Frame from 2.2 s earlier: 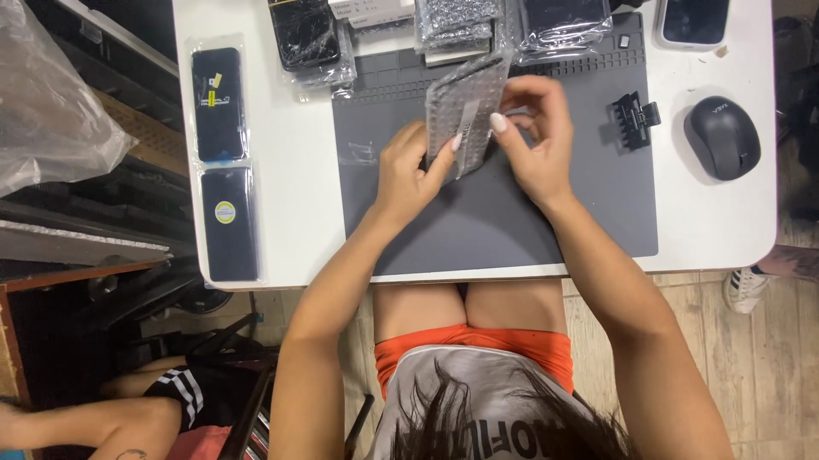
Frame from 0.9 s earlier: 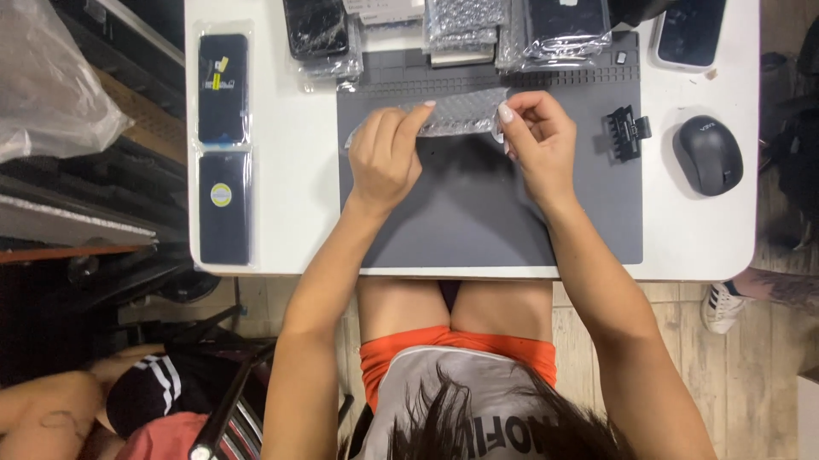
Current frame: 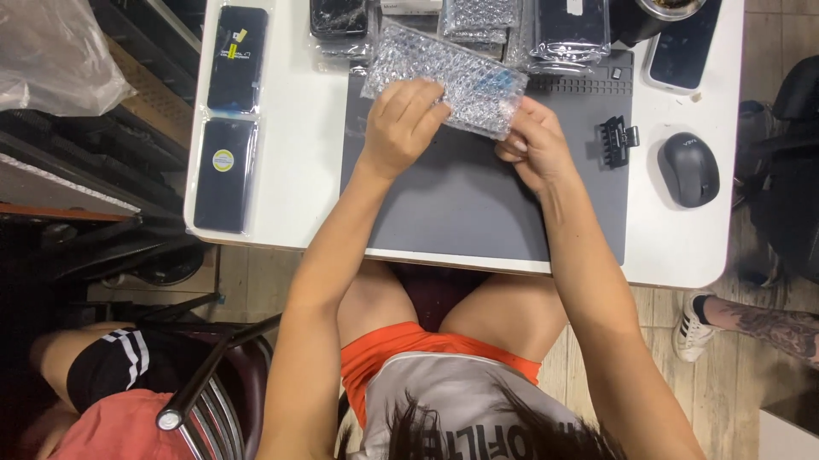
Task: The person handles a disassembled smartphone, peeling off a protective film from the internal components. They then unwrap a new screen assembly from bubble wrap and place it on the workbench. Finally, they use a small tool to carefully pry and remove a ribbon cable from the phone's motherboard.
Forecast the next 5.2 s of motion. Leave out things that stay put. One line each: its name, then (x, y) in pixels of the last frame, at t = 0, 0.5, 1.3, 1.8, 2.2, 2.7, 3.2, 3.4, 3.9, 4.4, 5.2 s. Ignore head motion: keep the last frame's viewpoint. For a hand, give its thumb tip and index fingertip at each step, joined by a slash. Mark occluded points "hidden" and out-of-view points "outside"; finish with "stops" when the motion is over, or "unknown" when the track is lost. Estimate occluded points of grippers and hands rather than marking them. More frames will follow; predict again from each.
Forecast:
clear bubble wrap sleeve: (445, 80) (449, 80) (446, 88) (442, 84) (447, 89) (438, 98) (437, 98) (433, 104) (388, 90) (386, 152) (382, 161)
phone screen assembly: (448, 83) (451, 83) (448, 94) (447, 94) (450, 101) (440, 108) (440, 104) (436, 110) (463, 107) (509, 93) (470, 103)
left hand: (441, 100)/(444, 108) (331, 41)/(377, 60) (371, 59)/(374, 102) (372, 53)/(384, 58) (381, 63)/(387, 68) (366, 63)/(370, 88) (359, 63)/(368, 85) (364, 63)/(370, 91) (305, 59)/(319, 86) (325, 111)/(326, 123) (386, 99)/(380, 96)
right hand: (499, 108)/(502, 114) (499, 111)/(501, 113) (498, 107)/(496, 106) (499, 108)/(503, 110) (499, 114)/(501, 106) (487, 111)/(487, 109) (489, 116)/(485, 121) (486, 119)/(482, 116) (514, 107)/(509, 112) (579, 72)/(565, 83) (539, 85)/(523, 90)

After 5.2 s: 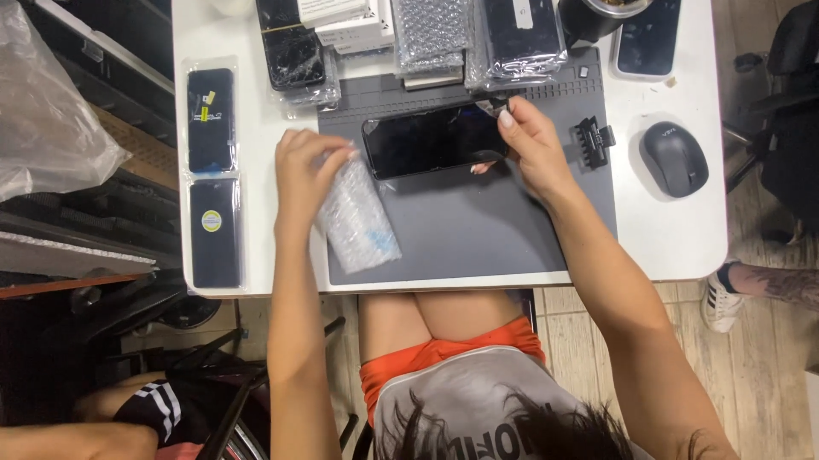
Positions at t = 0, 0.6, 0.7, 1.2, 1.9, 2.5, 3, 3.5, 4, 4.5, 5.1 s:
phone screen assembly: (435, 141) (437, 147) (442, 156) (433, 175) (443, 156) (435, 144) (430, 131) (416, 119) (412, 116) (406, 122) (410, 123)
left hand: (353, 148)/(347, 146) (358, 109)/(395, 130) (370, 120)/(404, 143) (404, 164)/(442, 205) (422, 181)/(438, 160) (430, 183)/(429, 134) (422, 172)/(398, 111) (408, 147)/(330, 87) (388, 152)/(379, 123) (381, 135)/(373, 132) (380, 136)/(371, 135)
right hand: (500, 114)/(485, 119) (499, 125)/(485, 133) (501, 120)/(488, 128) (476, 108)/(467, 125) (475, 126)/(474, 134) (479, 133)/(469, 92) (481, 121)/(486, 74) (475, 119)/(466, 107) (471, 127)/(464, 107) (467, 135)/(461, 112) (470, 129)/(464, 110)

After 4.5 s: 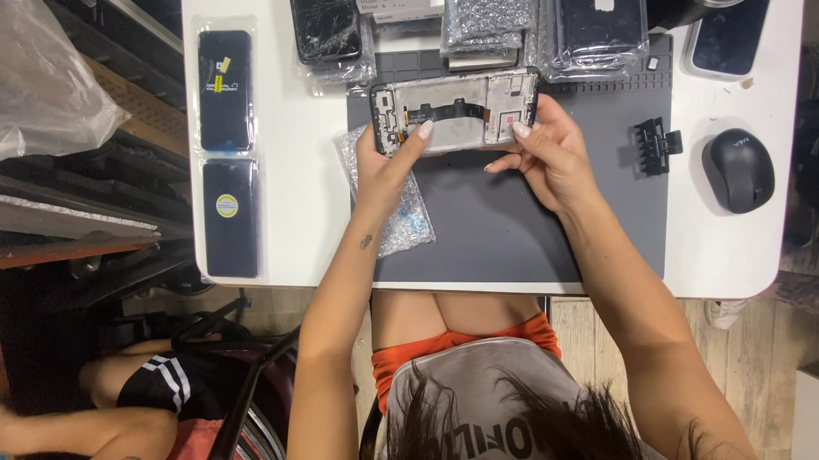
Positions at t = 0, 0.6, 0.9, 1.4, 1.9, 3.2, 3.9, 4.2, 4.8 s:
phone screen assembly: (454, 111) (458, 113) (461, 110) (466, 134) (473, 165) (437, 133) (464, 179) stops
left hand: (428, 127)/(417, 121) (426, 128)/(414, 124) (425, 126)/(399, 92) (416, 124)/(403, 80) (453, 157)/(458, 161) (427, 129)/(411, 108) (462, 162)/(472, 139) (460, 158)/(464, 133) (453, 154)/(462, 133)
right hand: (520, 130)/(515, 102) (524, 123)/(518, 99) (523, 121)/(522, 100) (528, 120)/(517, 108) (536, 98)/(519, 112) (486, 134)/(495, 140) (481, 145)/(491, 153) (485, 164)/(477, 166) (500, 190)/(502, 194)

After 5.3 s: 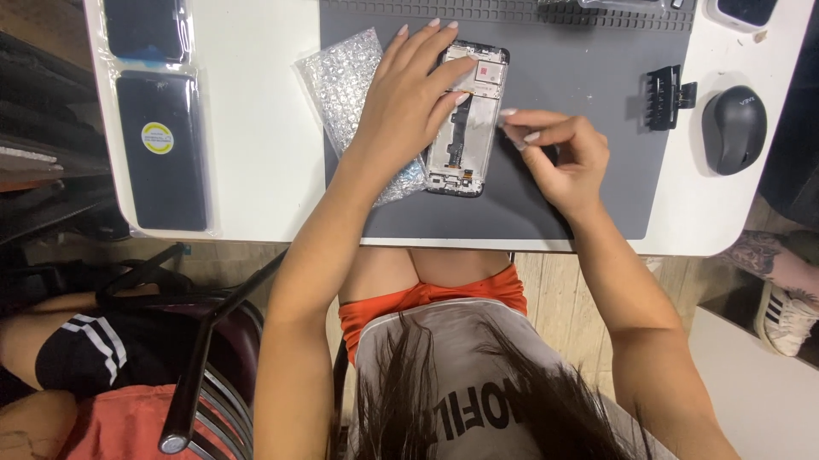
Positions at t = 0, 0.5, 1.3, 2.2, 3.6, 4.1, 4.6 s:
right hand: (523, 138)/(537, 145) (499, 147)/(494, 142) (494, 146)/(490, 141) (501, 144)/(480, 140) (501, 145)/(483, 140) (502, 145)/(484, 139) (507, 142)/(483, 140)

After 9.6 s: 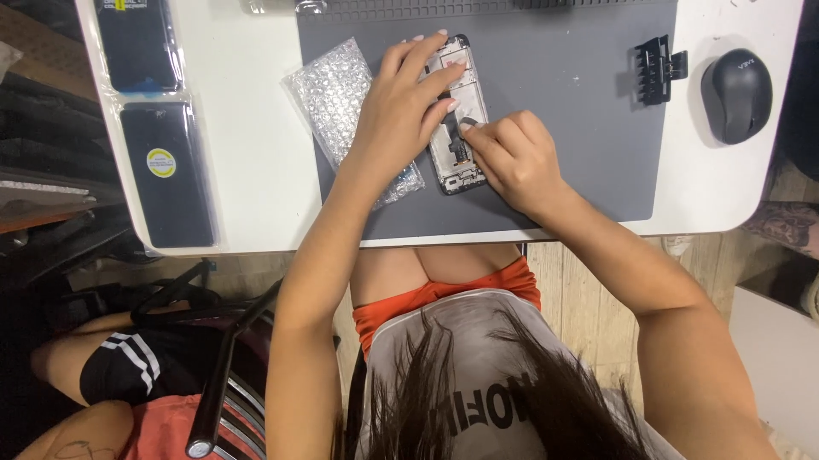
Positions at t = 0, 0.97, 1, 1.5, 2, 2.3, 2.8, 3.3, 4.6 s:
left hand: (451, 97)/(459, 70) (453, 98)/(466, 93) (453, 99)/(466, 99) (474, 107)/(466, 112) (465, 101)/(467, 107) (475, 90)/(475, 94) (481, 109)/(468, 114) (482, 100)/(475, 105) (472, 100)/(464, 110)
right hand: (475, 134)/(465, 126) (511, 98)/(503, 97) (510, 98)/(502, 97) (498, 121)/(494, 121) (483, 145)/(482, 145) stops

